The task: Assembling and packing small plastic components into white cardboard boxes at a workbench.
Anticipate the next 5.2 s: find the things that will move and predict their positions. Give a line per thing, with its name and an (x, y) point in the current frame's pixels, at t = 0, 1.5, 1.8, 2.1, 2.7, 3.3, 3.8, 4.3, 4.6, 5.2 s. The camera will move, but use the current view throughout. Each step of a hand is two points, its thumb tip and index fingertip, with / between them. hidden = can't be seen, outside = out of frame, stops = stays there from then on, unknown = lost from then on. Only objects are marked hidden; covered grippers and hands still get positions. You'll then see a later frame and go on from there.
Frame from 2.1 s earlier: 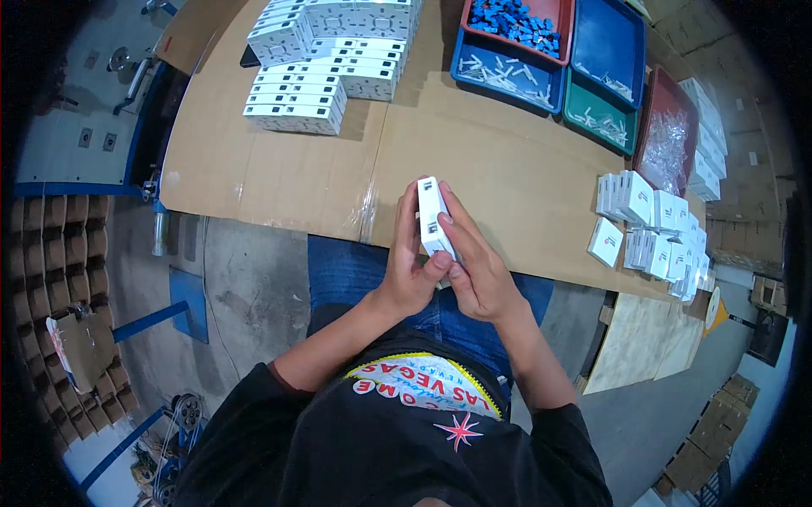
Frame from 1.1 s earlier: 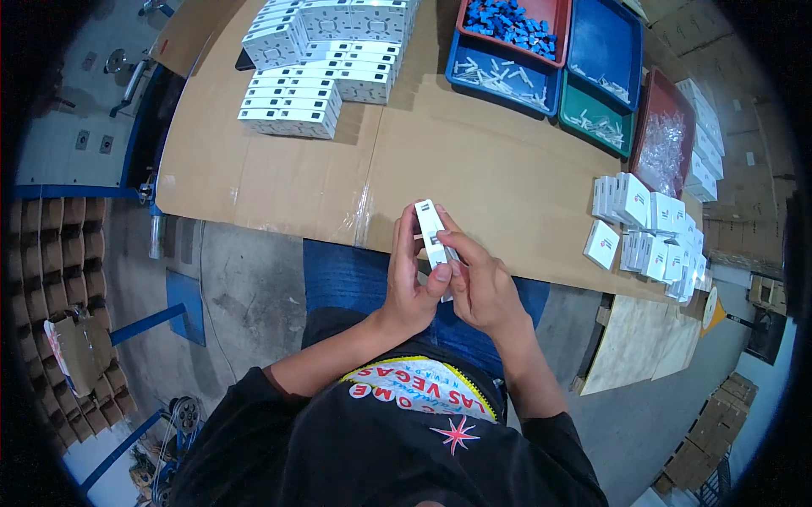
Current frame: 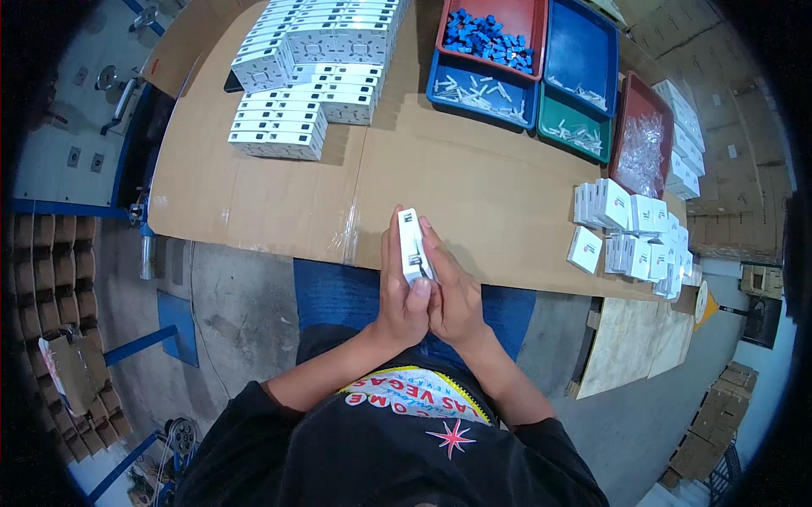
white plastic box base: (410, 247) (408, 275) (406, 262) (412, 256) (418, 234) (448, 211) (448, 206) stops
white square lid: (421, 248) (420, 278) (432, 276) (446, 268) (500, 239) (493, 217) (502, 212) (511, 213) stops
left hand: (436, 279)/(397, 214) (385, 241)/(416, 221) (399, 233)/(424, 232) (388, 218)/(432, 221) (416, 231)/(416, 210) (447, 222)/(459, 175) (429, 232)/(435, 174) (425, 235)/(414, 174) (423, 229)/(415, 175) (417, 226)/(412, 175)
right hand: (424, 274)/(424, 239) (411, 313)/(432, 237) (422, 296)/(447, 242) (422, 300)/(455, 231) (515, 234)/(488, 216) (498, 220)/(511, 195) (486, 233)/(512, 205) (535, 226)/(552, 210) (656, 181)/(658, 171) (633, 160)/(629, 154)

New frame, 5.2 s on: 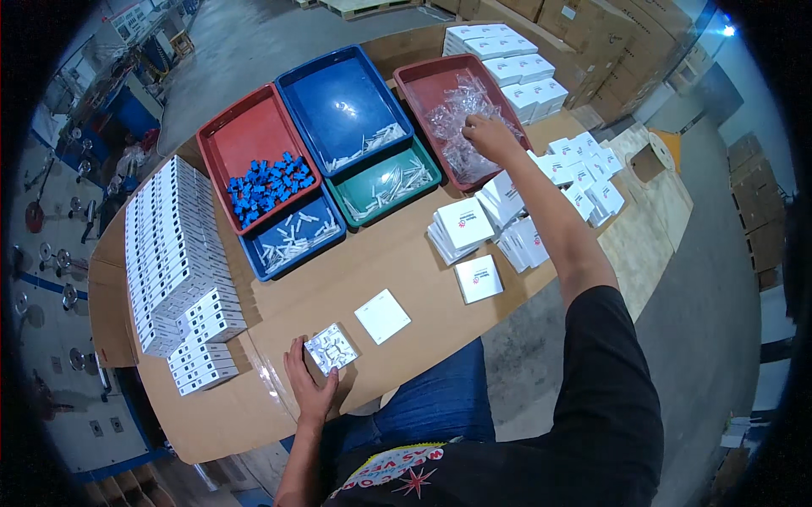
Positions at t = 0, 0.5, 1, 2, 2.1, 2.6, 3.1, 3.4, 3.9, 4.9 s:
small clear plastic bag: hidden (436, 246) (374, 358) (357, 383) (357, 384) (355, 383) (356, 382) (356, 378) (354, 375) (335, 379)
left hand: (333, 370)/(300, 340) (370, 332)/(356, 307) (358, 364)/(356, 356) (359, 393)/(345, 373) (359, 393)/(346, 372) (355, 392)/(345, 375) (351, 388)/(345, 372) (351, 387)/(346, 369) (360, 387)/(347, 363) (347, 377)/(331, 363)
right hand: (476, 138)/(469, 136) (443, 252)/(443, 243) (390, 356)/(378, 344) (366, 377)/(362, 375) (367, 379)/(363, 373) (369, 384)/(364, 379) (367, 381)/(368, 378) (370, 382)/(370, 377) (363, 375)/(364, 366) (384, 181)/(387, 172)

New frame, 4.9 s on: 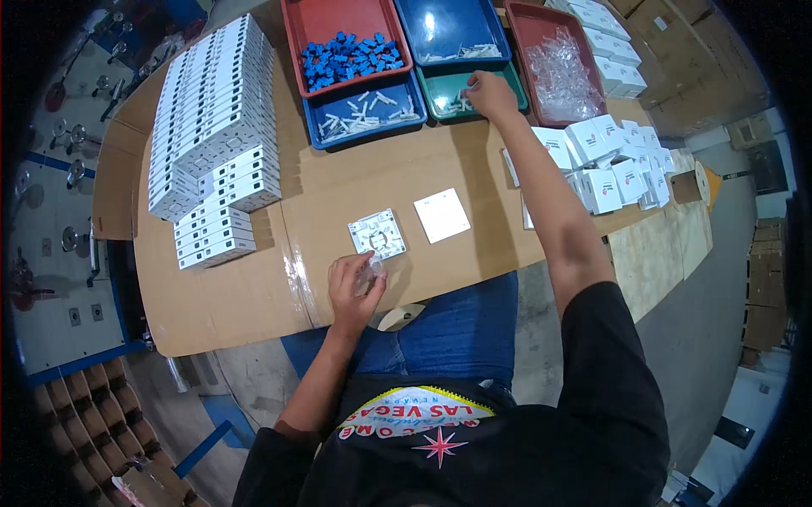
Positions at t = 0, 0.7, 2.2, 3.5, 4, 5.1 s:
small clear plastic bag: (368, 274) (376, 272) (379, 262) (367, 273) (366, 274) (383, 268)
right hand: (466, 91)/(470, 85) (452, 125)/(447, 122) (392, 270)/(389, 261) (473, 47)/(468, 46) (470, 45)/(469, 39) (396, 265)/(393, 259)

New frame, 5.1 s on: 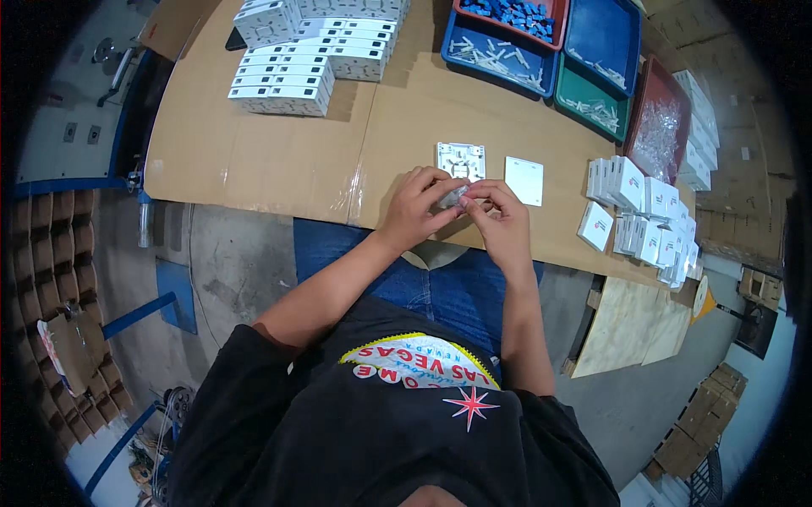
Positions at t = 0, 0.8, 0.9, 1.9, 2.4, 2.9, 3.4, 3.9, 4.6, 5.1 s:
small clear plastic bag: (452, 198) (454, 195) (454, 195) (436, 198) (438, 196) (438, 189) (449, 185) (444, 190) (434, 188) (424, 191)
small white plastic tube: hidden hidden hidden hidden hidden (514, 117) (457, 188) hidden hidden hidden
left hand: (456, 209)/(462, 182) (457, 208)/(461, 177) (458, 207)/(461, 177) (449, 206)/(447, 180) (447, 201)/(445, 179) (452, 198)/(444, 174) (454, 198)/(452, 173) (451, 202)/(454, 176) (446, 196)/(441, 171) (439, 197)/(434, 174)
right hand: (466, 201)/(467, 194) (466, 201)/(467, 192) (467, 202)/(467, 193) (526, 73)/(529, 71) (524, 60)/(526, 59) (519, 121)/(520, 116) (466, 195)/(466, 188) (450, 199)/(450, 196) (547, 139)/(547, 137) (602, 84)/(602, 83)

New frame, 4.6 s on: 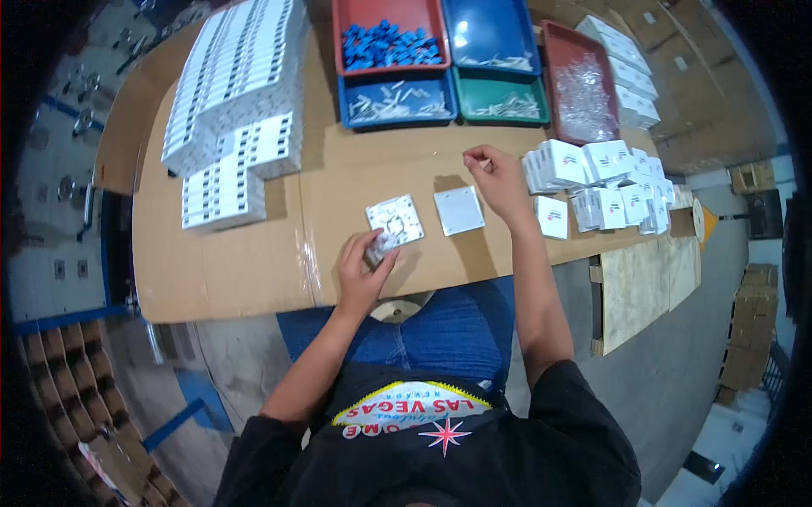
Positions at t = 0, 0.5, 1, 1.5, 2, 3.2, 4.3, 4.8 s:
small translucent plastic piece: hidden hidden hidden (498, 52) (467, 140) hidden hidden hidden
right hand: (467, 159)/(468, 156) (510, 75)/(510, 74) (501, 61)/(495, 60) (499, 56)/(499, 52) (472, 134)/(471, 131) (433, 194)/(432, 194) (510, 95)/(519, 93) (519, 81)/(523, 83)

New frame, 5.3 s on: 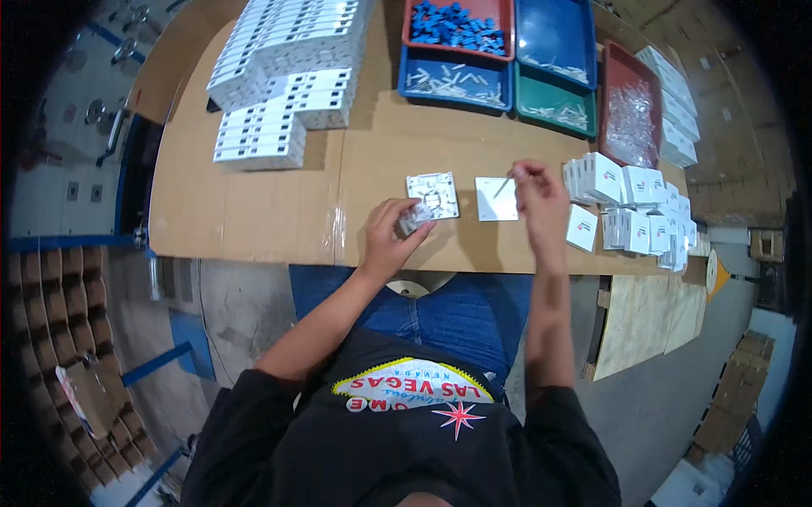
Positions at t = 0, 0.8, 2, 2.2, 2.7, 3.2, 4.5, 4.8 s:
small clear plastic bag: (415, 218) (418, 237) (434, 268) (436, 266) (437, 250) (438, 246) (428, 254) (418, 254)
left hand: (430, 224)/(418, 202) (431, 242)/(424, 219) (432, 263)/(437, 253) (430, 258)/(435, 246) (434, 241)/(436, 232) (433, 240)/(439, 230) (426, 239)/(430, 237) (413, 235)/(413, 240)
right hand: (519, 168)/(517, 165) (429, 239)/(433, 232) (457, 272)/(456, 263) (457, 264)/(455, 257) (451, 247)/(451, 239) (450, 241)/(451, 237) (431, 246)/(436, 248) (422, 253)/(427, 255)

